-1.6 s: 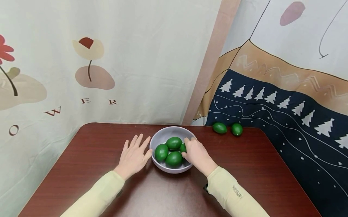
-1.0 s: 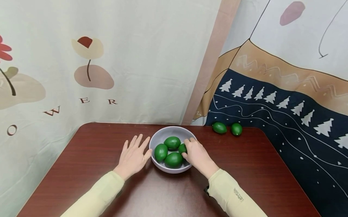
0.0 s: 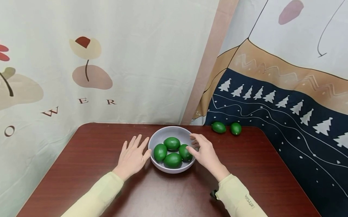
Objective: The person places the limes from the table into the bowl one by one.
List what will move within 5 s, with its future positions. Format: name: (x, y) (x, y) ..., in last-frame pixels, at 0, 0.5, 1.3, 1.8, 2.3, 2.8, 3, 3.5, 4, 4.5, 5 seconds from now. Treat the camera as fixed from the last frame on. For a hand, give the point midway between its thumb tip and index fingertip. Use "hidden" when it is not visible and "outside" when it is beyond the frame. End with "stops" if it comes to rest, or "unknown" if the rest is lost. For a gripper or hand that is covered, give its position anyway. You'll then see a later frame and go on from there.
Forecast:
right hand: (183, 143) (190, 142) (197, 142) (203, 140) (208, 138) (214, 134) (217, 133) (220, 130) (220, 129) stops

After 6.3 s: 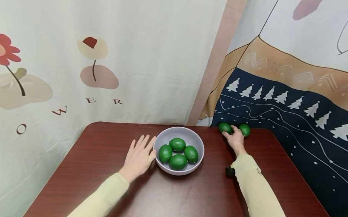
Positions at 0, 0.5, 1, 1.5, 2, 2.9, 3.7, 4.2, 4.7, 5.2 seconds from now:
green lime: (226, 128) (225, 129) (225, 130) (225, 130) (225, 130) (223, 128) (224, 127) (222, 127) (217, 128) (212, 130)
right hand: (224, 129) (223, 129) (223, 130) (223, 131) (223, 130) (221, 128) (221, 127) (219, 127) (215, 128) (209, 130)

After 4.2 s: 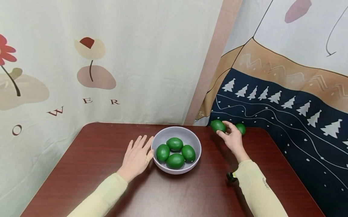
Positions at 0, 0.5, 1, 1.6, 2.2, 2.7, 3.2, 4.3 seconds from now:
green lime: (219, 127) (214, 128) (209, 130) (205, 131) (200, 133) (197, 135) (193, 136) (189, 138)
right hand: (216, 127) (211, 128) (206, 129) (202, 131) (197, 133) (192, 135) (189, 136) (184, 138)

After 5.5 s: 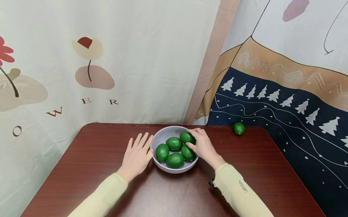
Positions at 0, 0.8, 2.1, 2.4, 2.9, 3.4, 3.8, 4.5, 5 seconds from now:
right hand: (182, 138) (184, 137) (198, 134) (202, 133) (209, 132) (215, 129) (220, 128) (228, 126) (233, 126)

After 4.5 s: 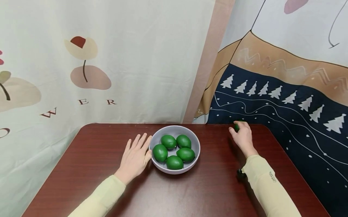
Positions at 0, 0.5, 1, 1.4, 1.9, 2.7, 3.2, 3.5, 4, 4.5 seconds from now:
green lime: (240, 126) (240, 126) (241, 126) (240, 126) (240, 126) (238, 126) (236, 127) (236, 129) (235, 131) (234, 133)
right hand: (228, 125) (233, 125) (238, 125) (238, 124) (237, 124) (235, 125) (232, 127) (232, 128) (230, 130) (229, 132)

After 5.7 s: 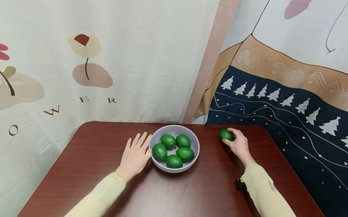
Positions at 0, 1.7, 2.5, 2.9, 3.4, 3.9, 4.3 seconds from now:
green lime: (227, 136) (215, 130) (213, 130) (211, 130) (208, 131) (203, 134) (201, 135)
right hand: (222, 135) (211, 130) (208, 131) (206, 131) (202, 132) (198, 134) (196, 135)

